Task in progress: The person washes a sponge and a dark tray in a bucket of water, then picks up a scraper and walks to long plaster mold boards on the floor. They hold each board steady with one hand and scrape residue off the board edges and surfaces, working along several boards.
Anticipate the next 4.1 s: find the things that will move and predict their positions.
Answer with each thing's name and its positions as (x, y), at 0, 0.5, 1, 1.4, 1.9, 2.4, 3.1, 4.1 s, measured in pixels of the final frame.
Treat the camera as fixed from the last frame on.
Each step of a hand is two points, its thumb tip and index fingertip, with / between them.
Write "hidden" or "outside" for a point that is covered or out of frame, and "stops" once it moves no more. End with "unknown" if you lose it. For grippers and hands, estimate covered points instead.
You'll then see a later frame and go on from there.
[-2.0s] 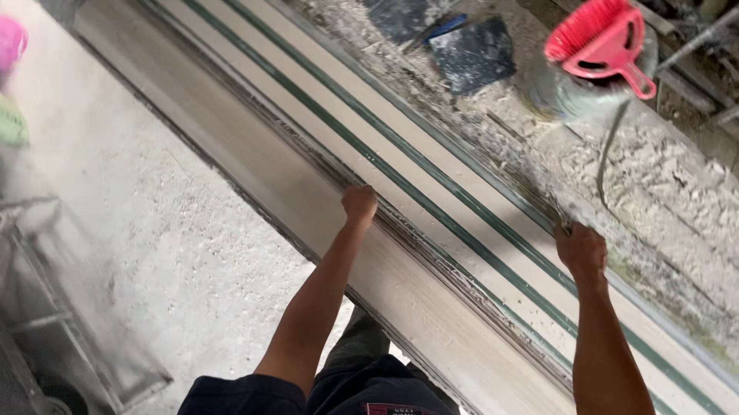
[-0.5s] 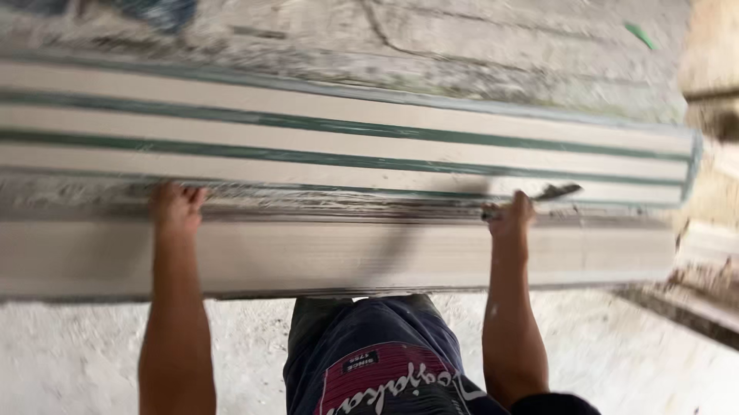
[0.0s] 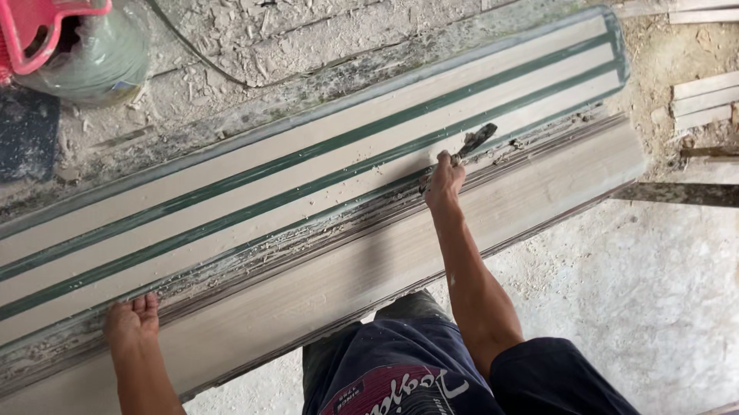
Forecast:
long green-and-white striped plaster mold: (289, 187) (282, 178) (199, 189) (121, 203) (120, 200) (239, 210) stops
small metal scraper with yellow handle: (465, 150) (464, 137) (437, 147) (444, 131) (440, 134) (378, 233) (314, 226) (373, 206)
left hand: (115, 288)/(116, 277) (114, 284)/(124, 272) (119, 264)/(121, 260) (95, 251)/(109, 251) (98, 251)/(111, 252) (295, 256)/(290, 241) (297, 248)/(313, 231) (364, 215)/(379, 205)
right hand: (444, 148)/(445, 153) (446, 131)/(435, 137) (447, 115)/(438, 118) (419, 139)/(438, 120) (435, 106)/(436, 115) (397, 203)/(380, 211) (366, 257)/(352, 269) (457, 300)/(439, 297)

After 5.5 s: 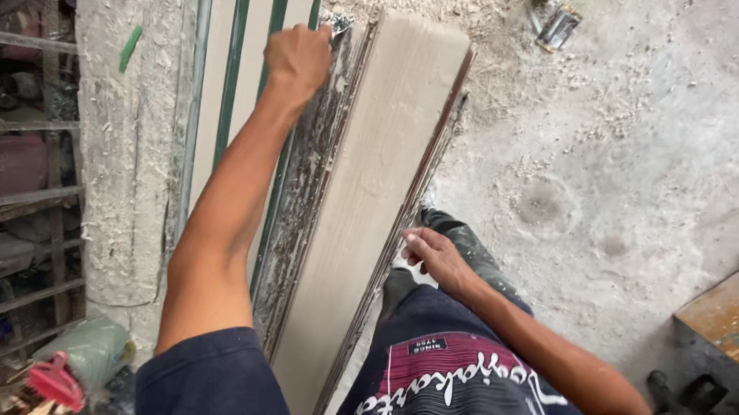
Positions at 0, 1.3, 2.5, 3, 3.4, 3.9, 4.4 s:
small metal scraper with yellow handle: (331, 29) (355, 69) (238, 322) (232, 322) (218, 372) outside outside
left hand: (317, 62)/(318, 53) (372, 122)/(353, 103) (271, 316)/(249, 322) (253, 314)/(238, 318) (230, 365)/(212, 380) outside outside
right hand: (415, 237)/(406, 239) (352, 92)/(349, 108) (243, 315)/(238, 320) (238, 320)/(236, 313) (218, 367)/(219, 355) outside outside/(203, 414)

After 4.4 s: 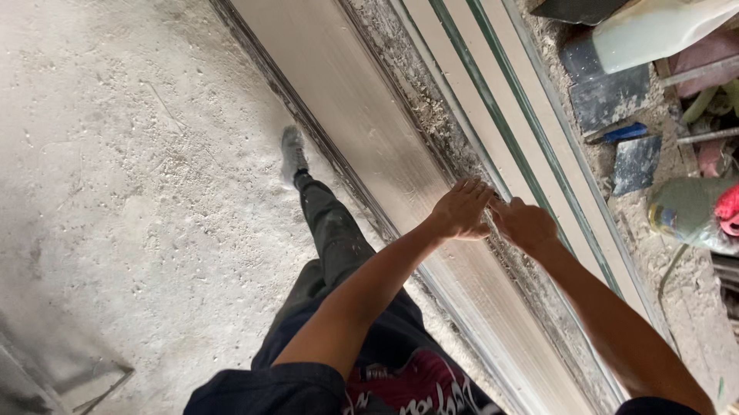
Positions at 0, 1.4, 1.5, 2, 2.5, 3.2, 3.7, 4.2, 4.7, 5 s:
small metal scraper with yellow handle: (487, 196) outside outside outside outside outside outside outside (194, 7) outside
left hand: (491, 235)/(493, 190) (280, 0)/outside outside outside outside outside outside outside outside outside
right hand: (492, 216)/(496, 207) outside outside outside outside outside outside outside (195, 18)/(210, 21) (183, 3)/(197, 8)

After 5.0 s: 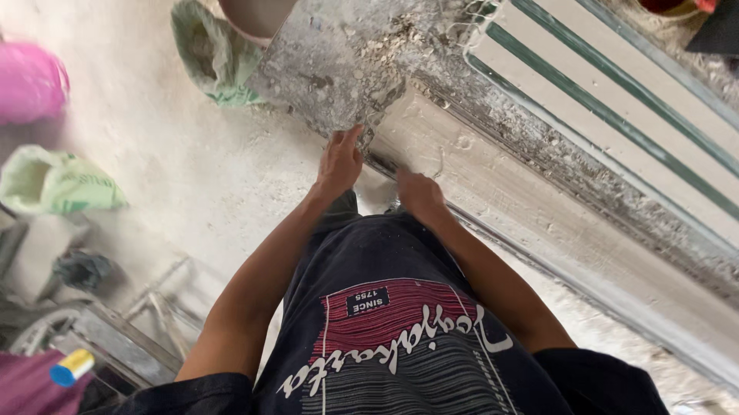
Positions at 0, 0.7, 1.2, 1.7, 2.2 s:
small metal scraper with yellow handle: (386, 165) (367, 176) (362, 176) (363, 175) (366, 170)
left hand: (358, 147)/(362, 120) (366, 163)/(370, 158) (359, 181)/(373, 166) (363, 173)/(372, 161) (371, 164)/(398, 147)
right hand: (397, 180)/(401, 175) (362, 177)/(366, 182) (360, 173)/(360, 181) (361, 167)/(359, 177) (359, 166)/(356, 177)

